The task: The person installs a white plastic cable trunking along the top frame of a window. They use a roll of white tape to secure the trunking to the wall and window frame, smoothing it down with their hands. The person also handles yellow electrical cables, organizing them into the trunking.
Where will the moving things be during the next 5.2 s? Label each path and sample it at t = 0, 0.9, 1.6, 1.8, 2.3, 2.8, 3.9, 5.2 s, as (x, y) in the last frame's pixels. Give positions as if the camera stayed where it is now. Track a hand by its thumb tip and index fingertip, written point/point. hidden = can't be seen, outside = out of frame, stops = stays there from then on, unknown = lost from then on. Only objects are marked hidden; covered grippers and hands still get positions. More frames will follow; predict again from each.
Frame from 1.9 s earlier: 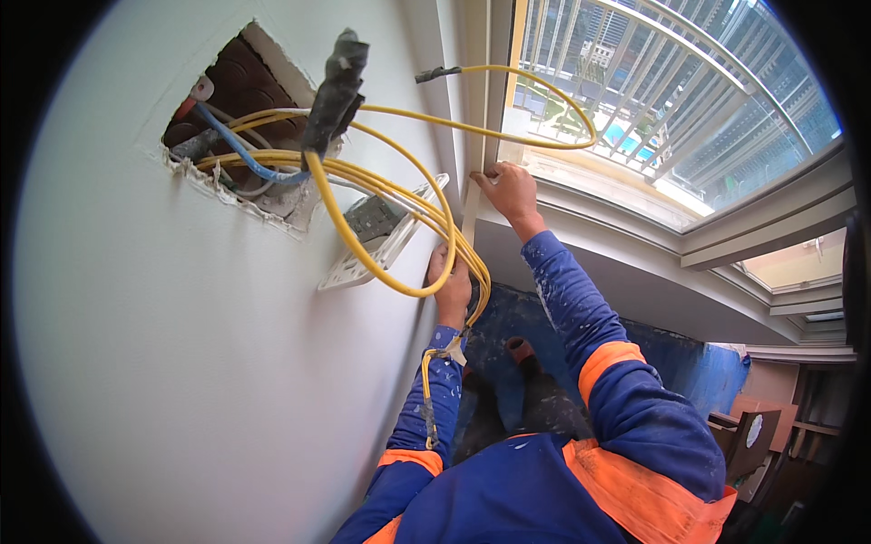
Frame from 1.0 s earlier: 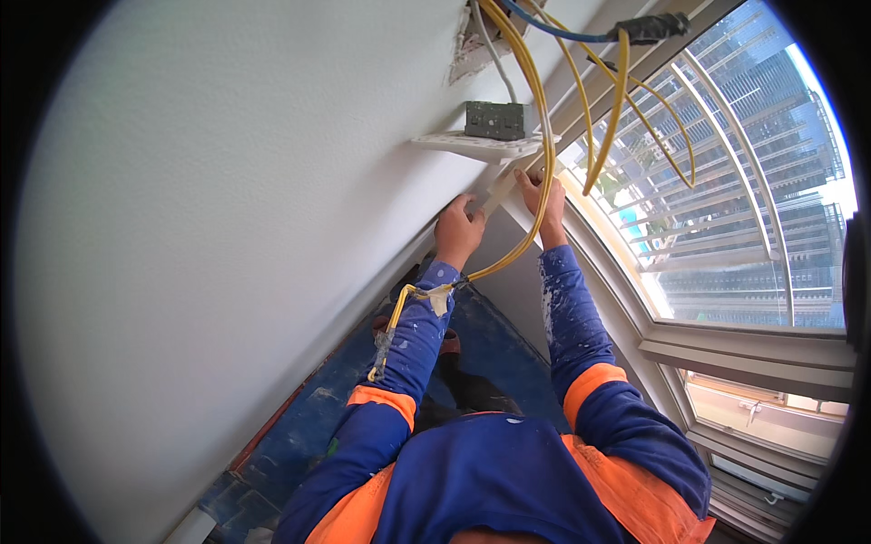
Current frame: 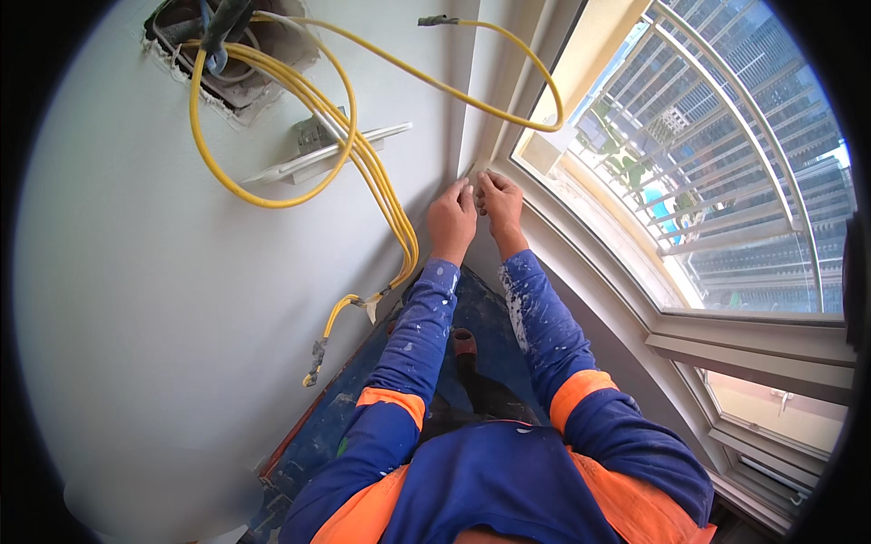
left hand: (468, 188)/(463, 180) (482, 164)/(484, 161) (480, 169)/(478, 166) (480, 168)/(478, 166) (481, 167)/(485, 167) (480, 168)/(486, 168) (473, 167)/(477, 162) (501, 251)/(505, 251)
right hand: (481, 172)/(478, 175) (494, 162)/(500, 162) (489, 163)/(491, 167) (488, 163)/(488, 166) (490, 162)/(489, 165) (487, 162)/(489, 169) (477, 163)/(478, 165) (467, 291)/(465, 259)

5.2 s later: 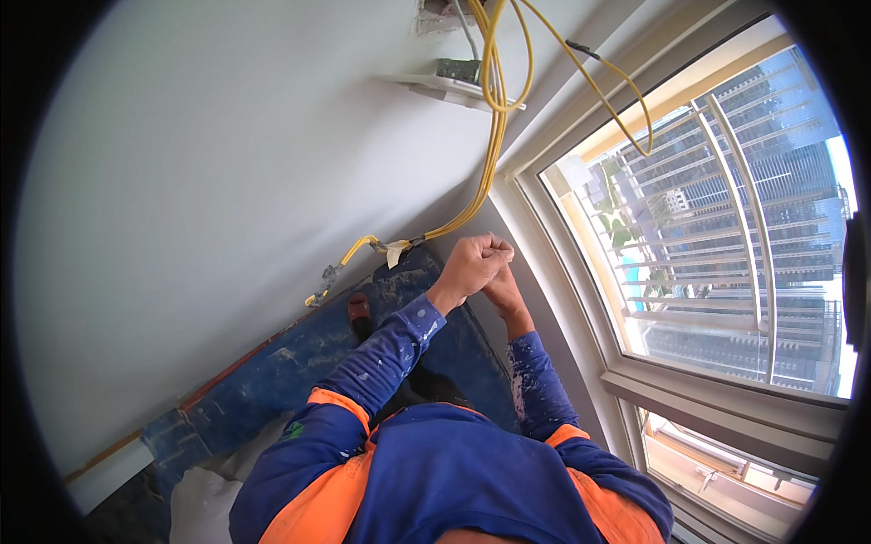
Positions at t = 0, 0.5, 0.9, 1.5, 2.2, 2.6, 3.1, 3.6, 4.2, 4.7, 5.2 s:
roll of white masking tape: hidden (499, 268) (488, 267) (484, 259) (480, 251) (484, 248) stops
left hand: (510, 250)/(511, 252) (471, 212)/(469, 210) (497, 184)/(502, 189) (512, 171)/(512, 177) (512, 170)/(516, 173) (514, 171)/(519, 176) (511, 172)/(516, 177) (513, 172)/(516, 176) (512, 172)/(512, 175) (528, 187)/(518, 171) (527, 199)/(508, 171)
right hand: (462, 278)/(468, 249) (488, 276)/(496, 272) (490, 289)/(487, 281) (497, 273)/(491, 269) (502, 273)/(492, 264) (497, 279)/(490, 260) stops

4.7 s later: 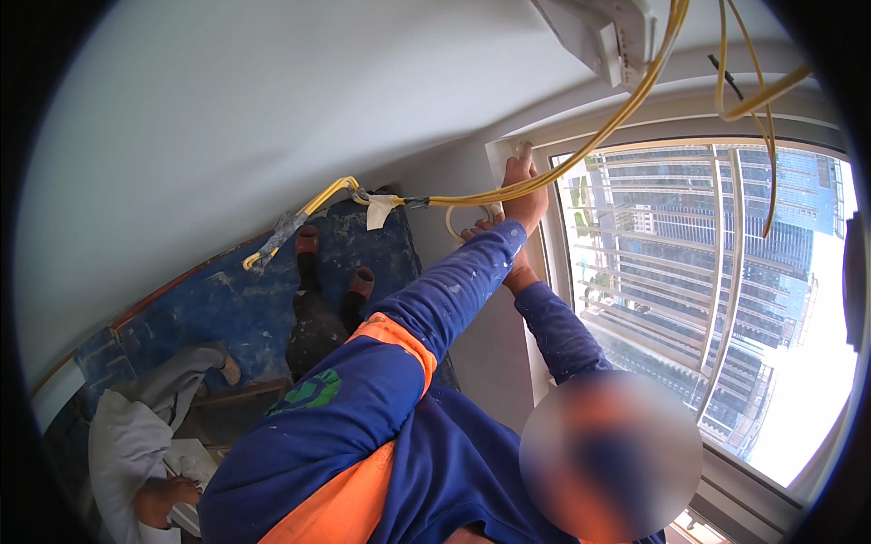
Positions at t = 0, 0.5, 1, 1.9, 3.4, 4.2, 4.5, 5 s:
roll of white masking tape: (470, 222) (465, 219) (465, 218) (464, 217) hidden (361, 376) (352, 394) (348, 419)
left hand: (532, 166)/(526, 145) (527, 177)/(514, 141) (534, 177)/(517, 138) (540, 183)/(515, 146) (527, 141)/(517, 122) (447, 236)/(447, 232) (377, 234)/(369, 236) (402, 286)/(400, 278)
right hand: (471, 252)/(467, 232) (471, 258)/(470, 231) (472, 254)/(471, 228) (471, 254)/(469, 232) (491, 273)/(496, 266) (357, 373)/(361, 372) (352, 391)/(352, 388) (351, 421)/(347, 416)

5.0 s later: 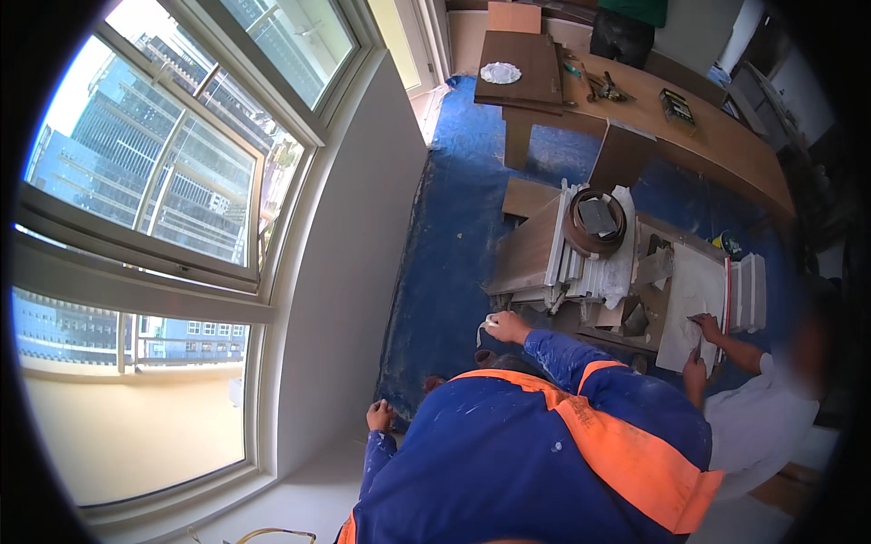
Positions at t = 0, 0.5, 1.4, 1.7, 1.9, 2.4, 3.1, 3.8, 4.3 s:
roll of white masking tape: (489, 326) (457, 302) (420, 186) (430, 197) (426, 202) (360, 213) hidden hidden hidden
left hand: (383, 397)/(385, 398) (416, 336)/(419, 332) (413, 194)/(422, 180) (421, 185)/(440, 200) (410, 189)/(434, 202) (346, 200)/(367, 204) (259, 193)/(258, 197) (269, 182)/(266, 192) (260, 190)/(260, 202)
right hand: (484, 328)/(489, 326) (456, 307)/(451, 303) (423, 184)/(418, 183) (430, 197)/(427, 201) (420, 216)/(424, 208) (377, 246)/(373, 229) (487, 224)/(486, 228) (518, 214)/(517, 217) (524, 207)/(525, 211)

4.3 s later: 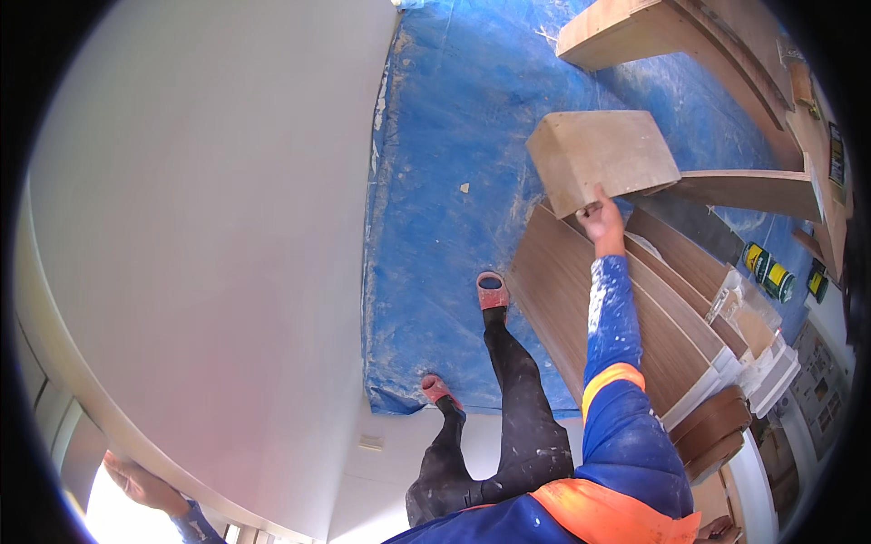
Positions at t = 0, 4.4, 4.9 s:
small wooden box: (600, 158) (428, 449) (428, 449)
left hand: (115, 453)/(125, 441) (441, 486)/(448, 481) (439, 487)/(447, 482)

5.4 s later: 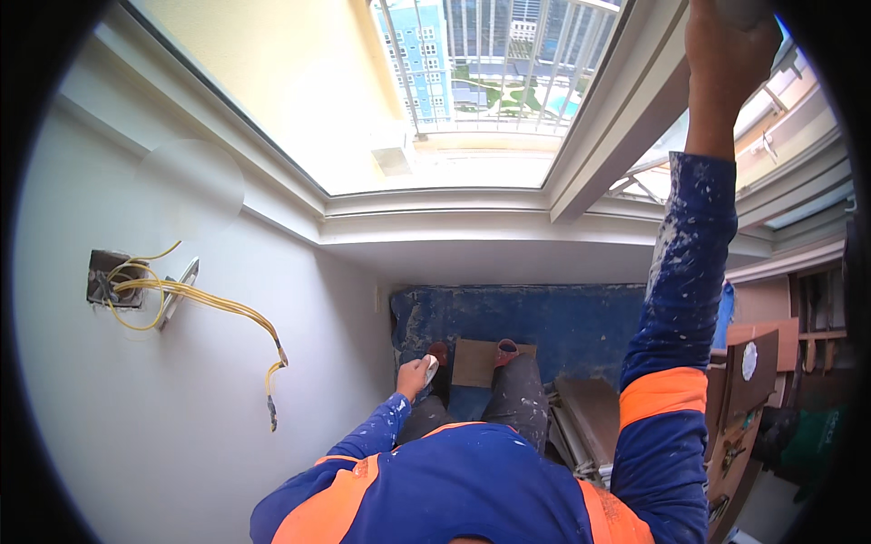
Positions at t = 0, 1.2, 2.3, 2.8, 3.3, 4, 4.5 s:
roll of white masking tape: (429, 369) outside hidden hidden hidden hidden hidden
left hand: (425, 354)/(430, 366) (438, 17)/outside unknown

